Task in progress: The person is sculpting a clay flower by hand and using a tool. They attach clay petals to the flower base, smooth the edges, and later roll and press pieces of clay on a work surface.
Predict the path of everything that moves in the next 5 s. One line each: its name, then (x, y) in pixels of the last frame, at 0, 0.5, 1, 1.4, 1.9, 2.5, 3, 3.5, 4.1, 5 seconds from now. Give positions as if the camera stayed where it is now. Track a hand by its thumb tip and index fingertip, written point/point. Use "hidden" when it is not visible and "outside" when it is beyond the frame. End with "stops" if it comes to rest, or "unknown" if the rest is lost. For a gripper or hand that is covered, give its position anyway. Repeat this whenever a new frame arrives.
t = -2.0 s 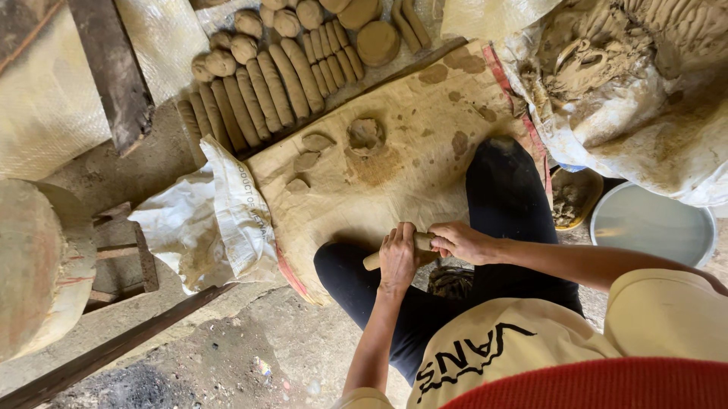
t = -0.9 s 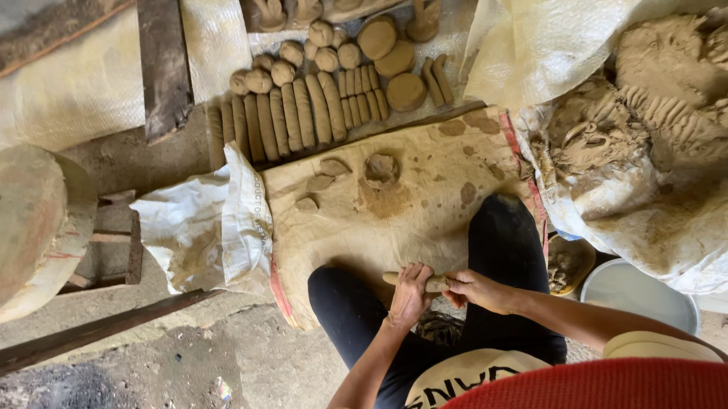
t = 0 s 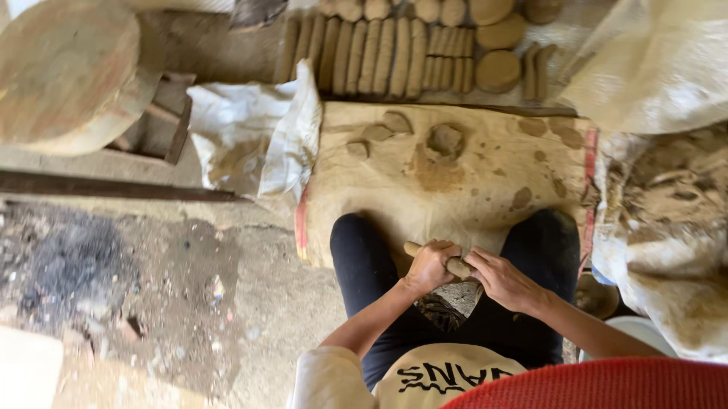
thick clay roll: (441, 260) (457, 235) (457, 229) (454, 232) (420, 229) (416, 222) (423, 217) (437, 221) (450, 184) (546, 120)
clay flower: (444, 141) (444, 141) (444, 141) (444, 141) (444, 141) (444, 141) (444, 141) (444, 141) (444, 141) (453, 123)
left hand: (458, 268)/(457, 256) (469, 260)/(474, 244) (467, 257)/(470, 247) (470, 256)/(466, 252) (435, 242)/(429, 240) (436, 234)/(427, 234) (442, 238)/(442, 229) (445, 239)/(438, 235) (453, 200)/(445, 189) (455, 146)/(451, 108)
right hand: (469, 276)/(465, 264) (480, 249)/(460, 238) (471, 242)/(457, 238) (469, 250)/(451, 238) (439, 165)/(427, 157) (436, 166)/(440, 166) (439, 237)/(431, 214) (447, 231)/(441, 225) (445, 227)/(441, 194) (542, 156)/(561, 141)

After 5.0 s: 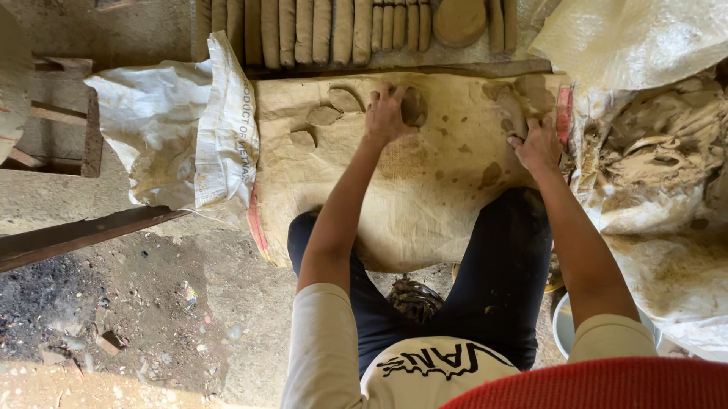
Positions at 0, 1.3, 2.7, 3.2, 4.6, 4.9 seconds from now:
thick clay roll: (512, 114) (512, 139) stops
clay flower: (409, 107) (392, 109) stops
small white printed sack: (180, 134) (177, 146) (182, 162) stops
bunch of small clay balls: hidden hidden (228, 177) (233, 147) (253, 196) (272, 197)
left hand: (414, 133)/(407, 87) (231, 177)/(196, 161) (231, 181)/(219, 165) (202, 177)/(206, 160) (282, 207)/(231, 182) (289, 215)/(246, 185)
right hand: (508, 140)/(530, 123) (199, 191)/(183, 187) (244, 192)/(212, 171) (241, 153)/(223, 124) (258, 220)/(233, 173) (273, 204)/(261, 183)

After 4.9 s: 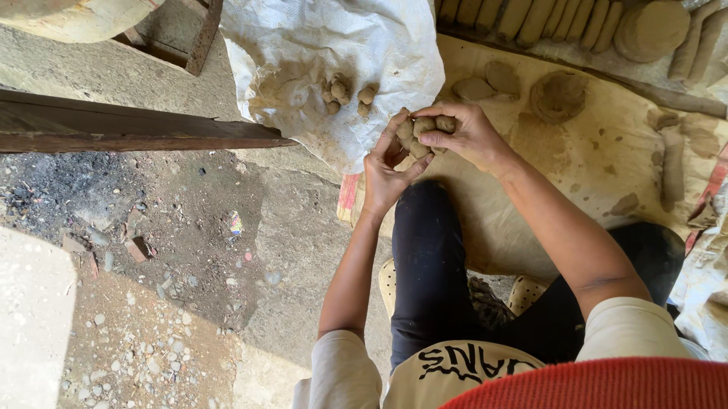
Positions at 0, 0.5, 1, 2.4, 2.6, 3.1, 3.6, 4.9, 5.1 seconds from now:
small white printed sack: (330, 68) (330, 68) (330, 68) (330, 68) (333, 81) (327, 53) (321, 41) (340, 39) (340, 39)
bunch of small clay balls: (423, 133) (432, 139) (443, 152) (482, 167) (489, 172) (490, 182) (512, 184) (477, 120) (475, 122)
left hand: (431, 158)/(405, 111) (429, 176)/(405, 114) (444, 179)/(431, 128) (342, 117)/(318, 105) (330, 164)/(323, 171) (362, 83)/(340, 60) (361, 82)/(341, 69) (486, 150)/(478, 101) (483, 141)/(486, 107)
right hand: (422, 140)/(415, 116) (439, 166)/(429, 112) (460, 164)/(443, 127) (499, 164)/(486, 140) (508, 169)/(492, 146) (510, 181)/(494, 157) (532, 183)/(520, 158) (508, 121)/(561, 60) (506, 124)/(551, 60)

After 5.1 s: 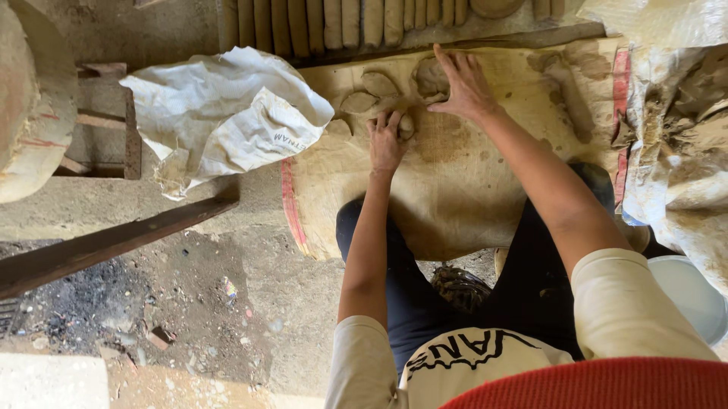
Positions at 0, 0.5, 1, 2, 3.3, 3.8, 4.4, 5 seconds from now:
small white printed sack: (222, 117) (222, 117) (222, 117) (218, 145) (188, 135) (188, 139) (198, 130) (208, 140)
bunch of small clay balls: (398, 125) (383, 136) (389, 136) stops
small clay piece: hidden hidden hidden (459, 178) (458, 178) (458, 182) (471, 153) (442, 183)
left hand: (413, 139)/(400, 109) (403, 147)/(382, 119) (402, 144)/(385, 120) (241, 176)/(242, 181) (218, 146)/(223, 150) (215, 154)/(195, 154) (249, 147)/(226, 145) (424, 169)/(446, 151)
right hand: (429, 115)/(439, 43) (401, 137)/(398, 109) (395, 140)/(397, 127) (434, 189)/(437, 181) (435, 185)/(434, 179) (433, 190)/(432, 184) (449, 167)/(452, 153) (418, 215)/(434, 160)

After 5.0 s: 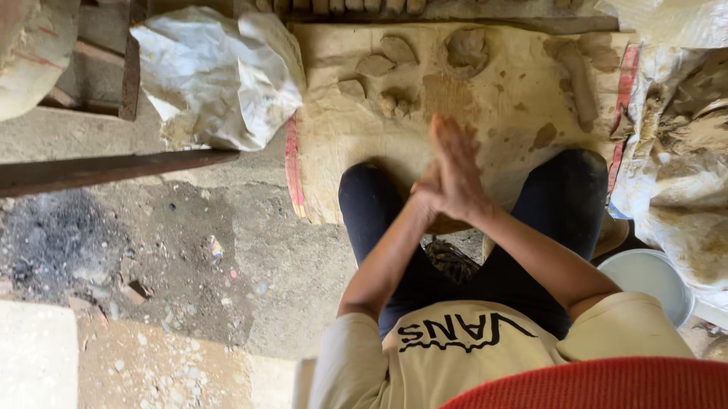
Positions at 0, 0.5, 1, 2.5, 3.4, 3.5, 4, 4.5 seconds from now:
small white printed sack: (222, 77) (222, 77) (222, 77) (178, 75) (220, 74) stops
small clay piece: (444, 159) (432, 164) (448, 110) (453, 115) stops
left hand: (430, 136)/(452, 124) (403, 130)/(444, 114) (405, 130)/(386, 101) (232, 111)/(227, 102) (492, 247)/(498, 205) (515, 254)/(520, 212) (555, 280)/(553, 244) (464, 234)/(468, 197)
right hand: (423, 175)/(444, 122) (426, 173)/(426, 151) (428, 114)/(424, 82) (234, 138)/(218, 117) (477, 139)/(474, 128) (471, 151)/(467, 141) (431, 161)/(429, 151) (445, 85)/(477, 28)

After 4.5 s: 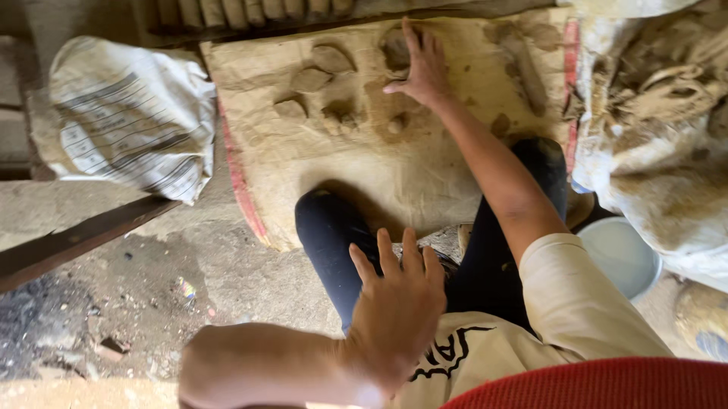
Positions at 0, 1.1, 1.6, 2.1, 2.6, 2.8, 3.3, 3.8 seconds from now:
left hand: (421, 288)/(419, 244) (357, 186)/(341, 165) (349, 197)/(335, 177) (306, 225)/(334, 187) (295, 217)/(331, 182) (296, 213)/(332, 180) (295, 207)/(330, 175) (297, 203)/(332, 171)
right hand: (382, 88)/(402, 23) (350, 100)/(359, 38) (340, 92)/(331, 53) (347, 79)/(347, 35) (346, 102)/(342, 59) (344, 123)/(339, 79) (392, 46)/(371, 21) (380, 52)/(346, 49)

